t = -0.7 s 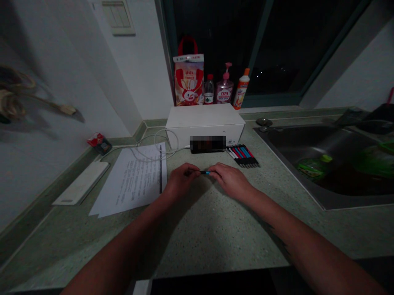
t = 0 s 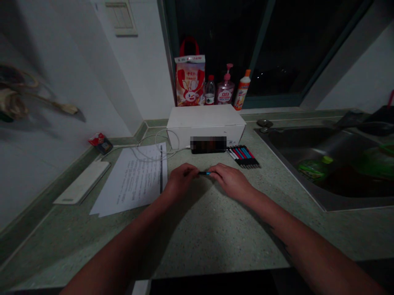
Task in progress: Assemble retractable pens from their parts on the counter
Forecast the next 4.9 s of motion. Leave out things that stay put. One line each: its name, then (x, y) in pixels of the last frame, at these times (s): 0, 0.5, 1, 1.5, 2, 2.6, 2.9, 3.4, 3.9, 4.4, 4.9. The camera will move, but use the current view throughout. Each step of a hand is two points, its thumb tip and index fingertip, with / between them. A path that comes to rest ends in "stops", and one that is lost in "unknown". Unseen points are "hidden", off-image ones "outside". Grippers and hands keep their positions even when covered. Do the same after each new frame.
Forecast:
blue retractable pen: (207, 174) (208, 173) (209, 171) (213, 172) (213, 171) (213, 170) (214, 164) (249, 149) hidden hidden hidden
bunch of retractable pens: (244, 157) (244, 157) (244, 157) (244, 157) (244, 157) (244, 157) (244, 157) (244, 157) (240, 152) (250, 153) (254, 148)
left hand: (197, 171)/(197, 172) (196, 172)/(198, 172) (196, 170)/(197, 170) (209, 193)/(210, 194) (206, 191)/(208, 192) (205, 191)/(208, 192) (205, 187)/(208, 187) (206, 188)/(213, 178) stops
right hand: (211, 174)/(207, 174) (211, 174)/(207, 177) (211, 170)/(212, 171) (214, 163)/(218, 156) (214, 163)/(219, 157) (214, 163)/(218, 157) (206, 172)/(206, 164) (252, 152)/(250, 148) (235, 156)/(245, 149) (258, 156)/(257, 156) (256, 155)/(259, 151)

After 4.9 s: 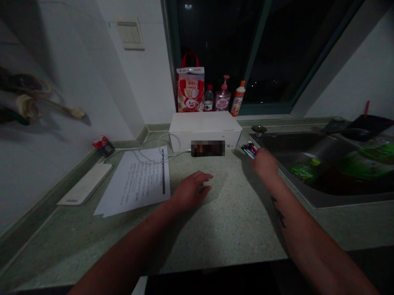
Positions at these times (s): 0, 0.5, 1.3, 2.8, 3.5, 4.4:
bunch of retractable pens: (251, 149) (209, 173) (206, 166) (206, 170) (182, 159) (158, 172)
left hand: (208, 188)/(213, 180) (215, 174)/(207, 161) (206, 172)/(198, 164) (214, 177)/(207, 177) (185, 166)/(182, 167) (162, 177)/(151, 177)
right hand: (253, 158)/(256, 154) (197, 181)/(193, 174) (207, 175)/(206, 159) (198, 184)/(201, 165) (197, 180)/(196, 167) (195, 189)/(194, 175)

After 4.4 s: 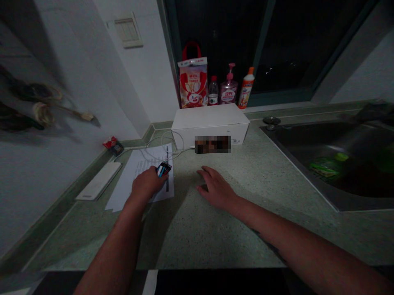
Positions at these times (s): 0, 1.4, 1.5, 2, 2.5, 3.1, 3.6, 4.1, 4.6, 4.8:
bunch of retractable pens: (163, 170) (161, 172) (162, 170) (164, 173) (167, 173) (161, 180) stops
blue pen barrel: hidden hidden hidden hidden (156, 166) (155, 169) (182, 161) (216, 172) stops
left hand: (167, 175)/(157, 175) (167, 172)/(157, 172) (168, 171)/(158, 171) (170, 173)/(160, 170) (171, 177)/(166, 176) (151, 174)/(148, 173) (175, 166)/(178, 163) (206, 175)/(210, 173) (203, 172)/(208, 174) (203, 172)/(207, 170)
right hand: (199, 187)/(198, 173) (200, 188)/(198, 174) (200, 188)/(198, 174) (201, 188)/(197, 174) (200, 188)/(198, 174) (201, 188)/(198, 175) (202, 174)/(199, 158) (216, 169)/(221, 175) (218, 169)/(217, 172) (218, 168)/(221, 175)

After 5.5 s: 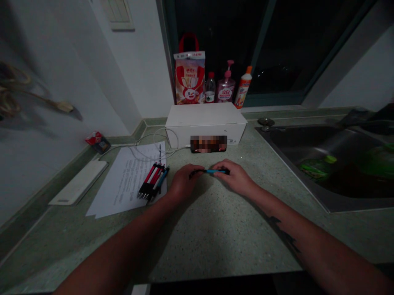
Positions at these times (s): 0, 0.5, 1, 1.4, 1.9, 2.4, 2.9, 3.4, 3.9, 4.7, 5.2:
blue pen barrel: (214, 171) (215, 171) (213, 173) (214, 174) (226, 160) (219, 163) (213, 168) (212, 172) (209, 173) (208, 170) (208, 170)
black pen grip section: (203, 170) (203, 171) (204, 172) (204, 175) (196, 172) (205, 189) stops
thin white ink refill: hidden hidden hidden hidden (207, 165) (218, 191) stops
left hand: (199, 173)/(204, 171) (200, 173)/(204, 172) (199, 175)/(204, 174) (203, 178)/(207, 174) (198, 174)/(200, 172) (209, 187)/(209, 184) (204, 176)/(209, 175) (198, 174)/(201, 174) (197, 173)/(198, 175) (199, 175)/(202, 175) (207, 193)/(208, 192)
right hand: (214, 172)/(212, 172) (214, 173)/(210, 171) (213, 174)/(210, 174) (215, 173)/(211, 174) (223, 162)/(222, 159) (218, 165)/(216, 163) (212, 172)/(206, 171) (211, 172)/(209, 169) (213, 175)/(211, 174) (212, 171)/(209, 170) (214, 169)/(213, 168)

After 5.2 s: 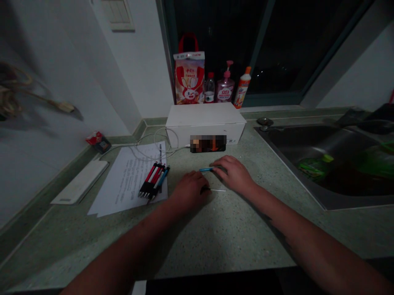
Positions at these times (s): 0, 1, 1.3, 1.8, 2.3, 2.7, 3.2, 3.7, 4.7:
black pen grip section: (205, 188) (198, 175) (194, 176) (197, 176) (200, 176) (204, 173) (206, 172) (207, 173) (211, 190)
thin white ink refill: (217, 190) (207, 176) (208, 178) (205, 180) stops
left hand: (207, 192)/(208, 191) (196, 177)/(200, 178) (193, 177)/(194, 178) (193, 178)/(194, 179) (206, 179)/(206, 173) (200, 174)/(203, 174) (201, 173)/(205, 175) (201, 174)/(205, 174) (185, 176)/(190, 173)
right hand: (213, 168)/(212, 168) (214, 175)/(212, 176) (219, 175)/(216, 177) (214, 179)/(213, 181) (207, 181)/(204, 178) (213, 170)/(212, 175) (211, 172)/(211, 176) (209, 174)/(207, 172) (207, 195)/(204, 190)

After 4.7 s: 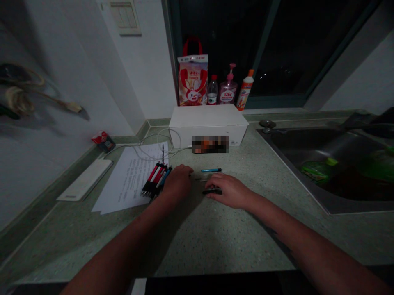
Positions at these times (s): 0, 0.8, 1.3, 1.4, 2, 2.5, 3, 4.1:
black pen grip section: (213, 191) (215, 175) (215, 174) (215, 173) (214, 173) (215, 173) (215, 172) (219, 190)
left hand: (186, 177)/(192, 174) (204, 176)/(205, 176) (206, 177)/(206, 175) (206, 177)/(207, 175) (206, 176)/(207, 175) (205, 175)/(206, 173) (205, 175)/(207, 174) (211, 190)/(212, 190)
right hand: (209, 196)/(206, 191) (212, 179)/(213, 177) (212, 175)/(213, 175) (213, 173)/(213, 175) (212, 176)/(211, 174) (212, 176)/(212, 173) (212, 176)/(212, 173) (215, 176)/(215, 178)

